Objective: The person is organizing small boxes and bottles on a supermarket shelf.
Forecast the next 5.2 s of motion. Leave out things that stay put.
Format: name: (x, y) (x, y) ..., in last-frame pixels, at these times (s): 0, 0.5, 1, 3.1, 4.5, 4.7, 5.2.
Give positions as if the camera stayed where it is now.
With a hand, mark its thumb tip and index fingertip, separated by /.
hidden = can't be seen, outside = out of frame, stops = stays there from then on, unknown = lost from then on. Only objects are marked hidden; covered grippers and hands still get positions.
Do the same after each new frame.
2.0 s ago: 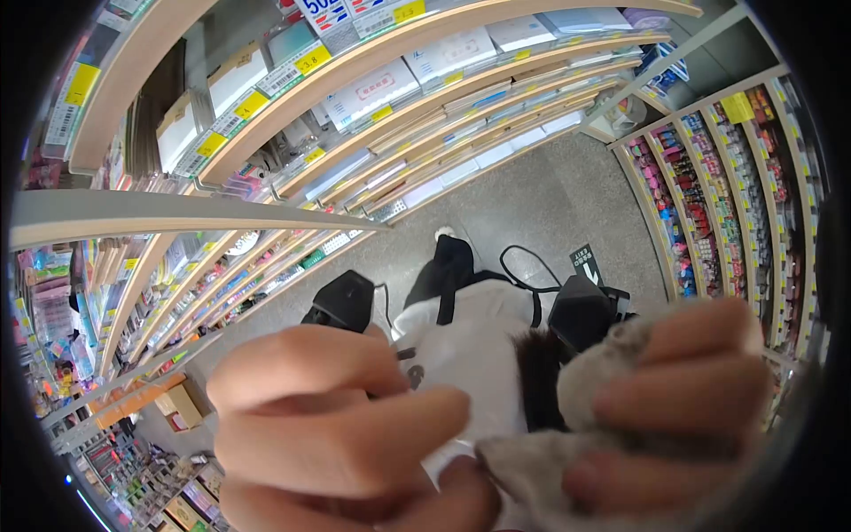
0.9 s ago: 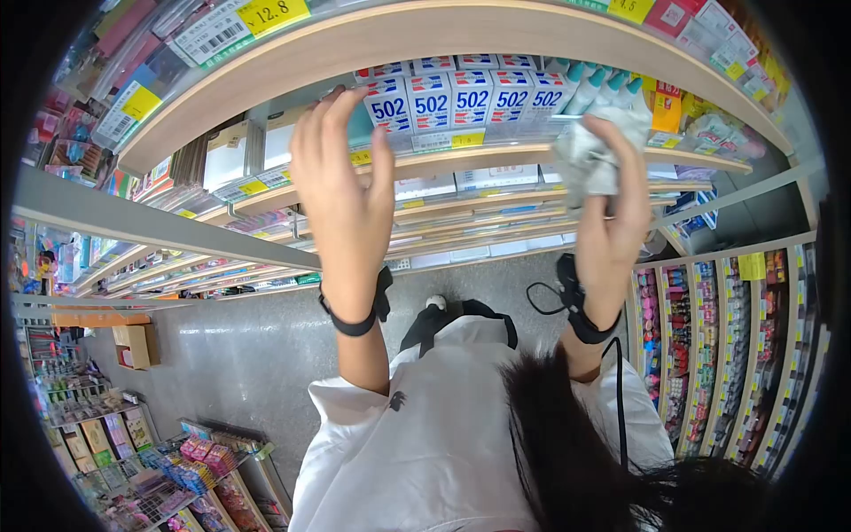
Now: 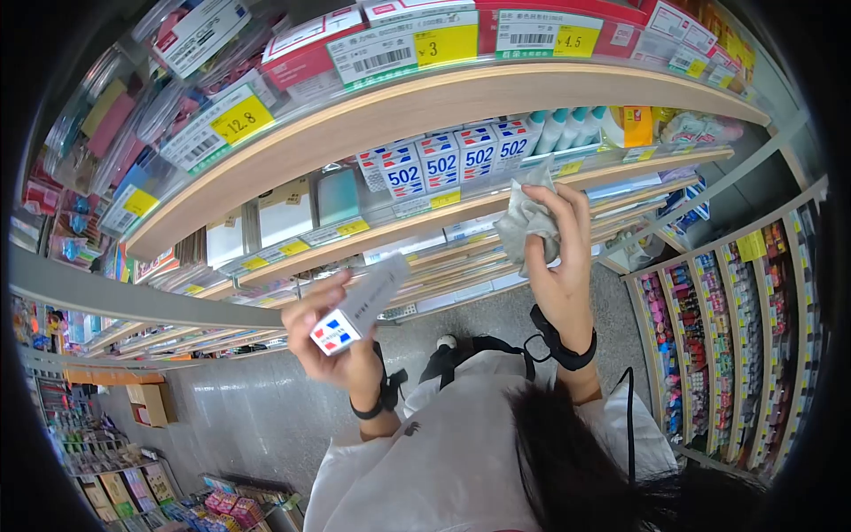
grey cleaning cloth: (527, 223) (463, 284) (534, 280) (543, 288) (462, 342) (451, 328) (492, 274)
502 super glue box: (359, 306) (439, 275) (500, 265) (512, 273) hidden (466, 343) (472, 329)
left hand: (366, 313)/(305, 297) (428, 294)/(405, 242) (353, 163)/(338, 137) (362, 173)/(331, 138) (488, 343)/(450, 299) (485, 338)/(452, 299) (492, 336)/(462, 298)
right hand: (541, 232)/(530, 189) (449, 294)/(449, 254) (510, 276)/(517, 250) (521, 282)/(529, 257) (482, 355)/(471, 334) (472, 337)/(462, 318) (517, 278)/(506, 263)

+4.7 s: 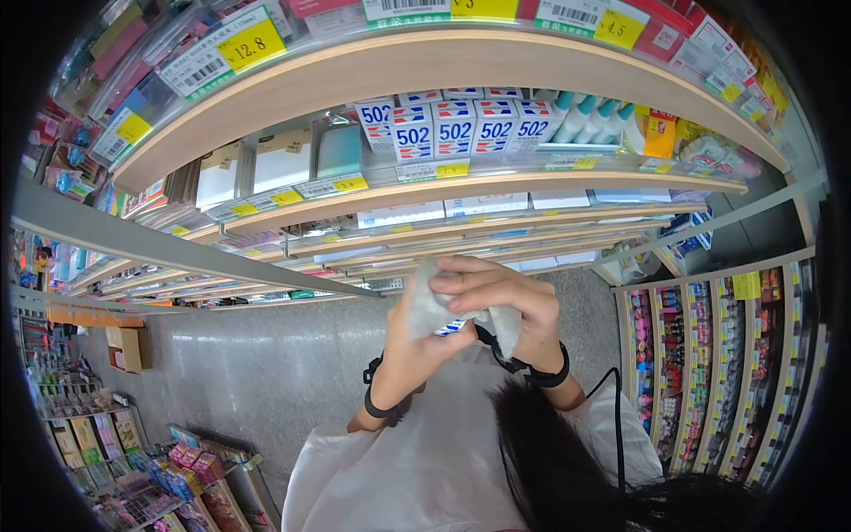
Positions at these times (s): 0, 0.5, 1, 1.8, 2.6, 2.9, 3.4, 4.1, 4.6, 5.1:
grey cleaning cloth: (439, 303) (491, 252) (519, 254) (437, 283) (478, 354) (540, 260) (437, 356) (446, 277) (455, 355) (453, 295)
502 super glue box: (451, 323) (459, 309) (482, 309) (454, 336) (430, 296) (442, 302) (413, 293) (431, 299) (423, 292) (427, 301)
left hand: (472, 321)/(443, 274) (480, 320)/(454, 274) (501, 326)/(475, 267) (438, 303)/(442, 258) (410, 285)/(415, 248) (425, 287)/(444, 260) (388, 288)/(416, 259) (416, 298)/(454, 291) (409, 290)/(431, 269) (412, 299)/(426, 271)
right hand: (460, 316)/(453, 293) (517, 262)/(508, 243) (557, 240)/(548, 226) (458, 307)/(445, 273) (484, 334)/(466, 329) (554, 280)/(556, 244) (432, 381)/(422, 369) (452, 308)/(447, 278) (468, 346)/(451, 341) (451, 323)/(437, 301)

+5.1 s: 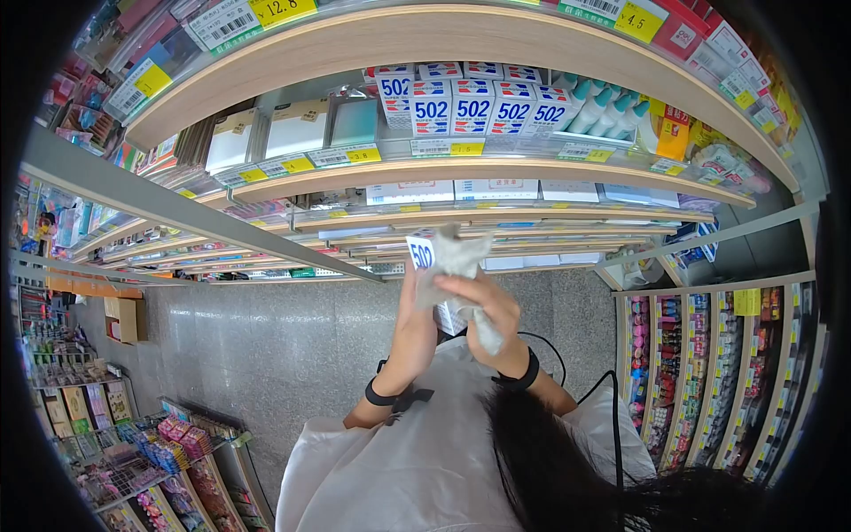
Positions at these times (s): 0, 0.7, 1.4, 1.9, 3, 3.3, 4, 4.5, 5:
grey cleaning cloth: (460, 270) (537, 246) (477, 267) (423, 259) (400, 184) (394, 177) (428, 160) (412, 142) (413, 142)
502 super glue box: (432, 277) (427, 265) (404, 263) (384, 236) (376, 141) (382, 139) (390, 128) (395, 117) (394, 120)
left hand: (418, 273)/(433, 248) (427, 270)/(395, 233) (423, 274)/(361, 232) (373, 241)/(351, 207) (374, 163)/(363, 134) (372, 159)/(369, 127) (368, 130)/(353, 97) (370, 121)/(364, 96) (369, 124)/(363, 101)
right hand: (456, 299)/(444, 275) (564, 261)/(553, 237) (490, 280)/(483, 258) (412, 253)/(419, 199) (404, 174)/(390, 130) (410, 166)/(398, 122) (441, 154)/(435, 110) (422, 130)/(421, 79) (421, 128)/(422, 82)

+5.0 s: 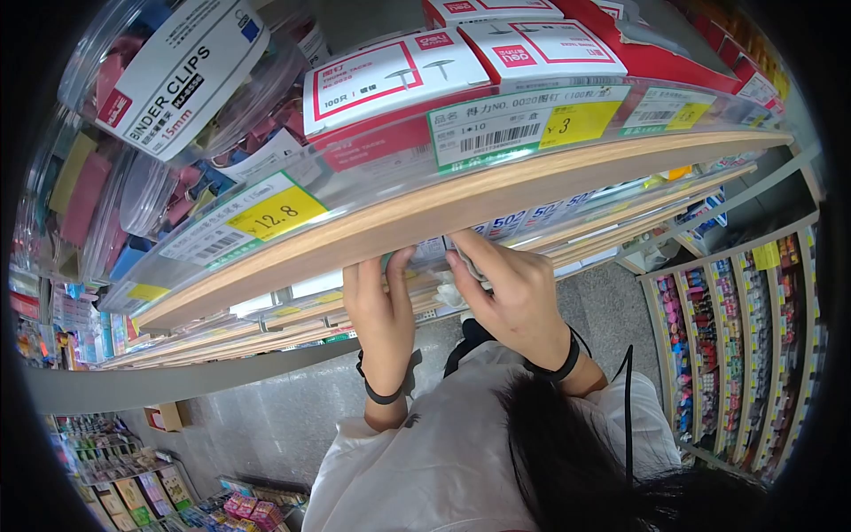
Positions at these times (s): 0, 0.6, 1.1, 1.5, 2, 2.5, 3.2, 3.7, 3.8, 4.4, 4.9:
grey cleaning cloth: (459, 283) (470, 284) (472, 285) (468, 299) (452, 323) (453, 310) (455, 292) (458, 294) (457, 295) (514, 307) (559, 317)
502 super glue box: (427, 251) (424, 250) (424, 251) (401, 273) (387, 291) (386, 260) (423, 251) (422, 248) (422, 248) (416, 240) (416, 240)
left hand: (396, 250)/(383, 228) (385, 250)/(382, 229) (402, 251)/(387, 234) (368, 278)/(344, 263) (393, 323)/(339, 261) (381, 268)/(334, 223) (404, 246)/(387, 220) (395, 237)/(385, 211) (391, 234)/(388, 209) (377, 228)/(375, 209) (464, 351)/(451, 316)
right hand: (460, 258)/(453, 213) (475, 255)/(467, 213) (478, 254)/(471, 212) (450, 281)/(456, 228) (433, 313)/(441, 274) (453, 280)/(432, 234) (467, 266)/(444, 216) (460, 263)/(450, 219) (462, 264)/(453, 225) (489, 283)/(499, 230) (542, 346)/(586, 266)

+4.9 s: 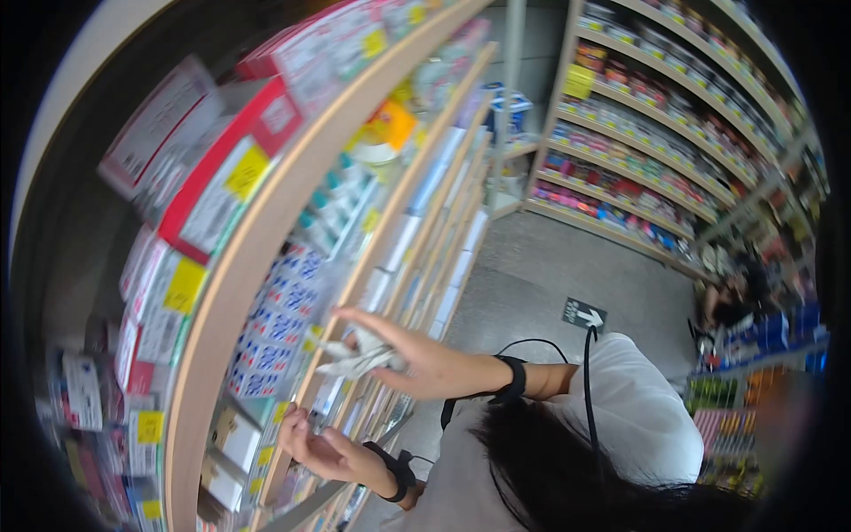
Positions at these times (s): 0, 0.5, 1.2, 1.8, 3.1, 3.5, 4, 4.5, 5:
grey cleaning cloth: (359, 354) (387, 366) (456, 241) (470, 211) (391, 133) (483, 141) (507, 174) (506, 178) (501, 161)
white glue bottle with teal cap: (352, 173) (352, 173) (352, 173) (352, 173) (359, 174) (468, 216) (497, 228) (503, 236) (500, 211)
left hand: (324, 428)/(297, 414) (382, 383)/(341, 370) (444, 265)/(423, 254) (477, 240)/(457, 218) (378, 176)/(355, 154) (480, 195)/(464, 192) (502, 205)/(490, 192) (505, 216)/(490, 208) (507, 194)/(499, 192)
right hand: (378, 378)/(334, 309) (415, 378)/(383, 324) (462, 243)/(449, 234) (466, 230)/(446, 208) (383, 152)/(363, 133) (472, 143)/(452, 133) (499, 191)/(477, 171) (516, 188)/(497, 170) (497, 178)/(487, 155)

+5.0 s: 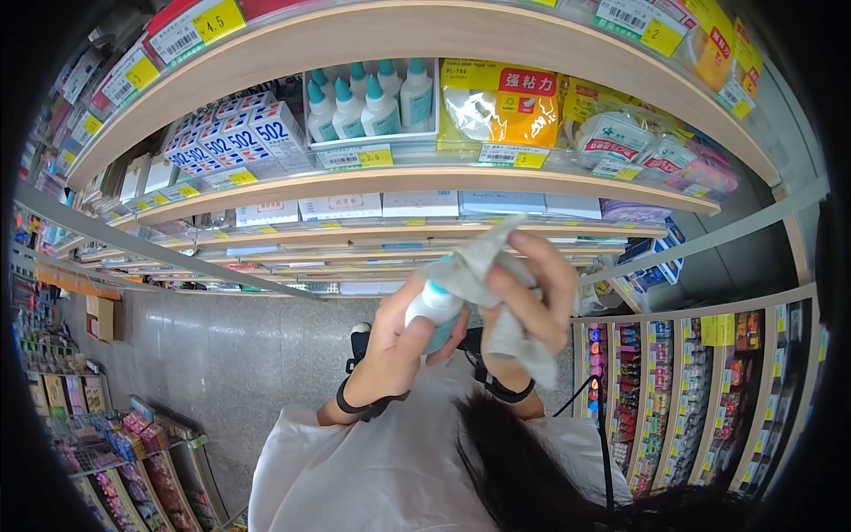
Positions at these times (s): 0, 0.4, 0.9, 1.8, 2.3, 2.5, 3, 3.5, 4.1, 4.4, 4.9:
grey cleaning cloth: (495, 286) (458, 286) (429, 289) (525, 283) (433, 302) (426, 312) (512, 286) (429, 294) (424, 347) (442, 331) (411, 293)
white glue bottle with teal cap: (433, 311) (426, 305) (419, 281) (406, 289) (404, 293) (385, 286) (398, 288) (399, 278) (387, 275) stops
left hand: (435, 316)/(465, 299) (365, 288)/(443, 247) (353, 266)/(432, 248) (371, 265)/(430, 270) (372, 270)/(414, 264) (342, 260)/(396, 257) (352, 258)/(409, 261) (365, 251)/(399, 239) (383, 277)/(403, 244) (364, 245)/(393, 242) (363, 247)/(404, 236)
right hand: (470, 290)/(487, 258) (430, 278)/(441, 247) (414, 301)/(410, 276) (524, 280)/(503, 264) (424, 315)/(414, 282) (417, 330)/(407, 308) (529, 284)/(519, 252) (421, 318)/(418, 279) (416, 355)/(410, 341) (433, 344)/(428, 322) (406, 313)/(392, 283)

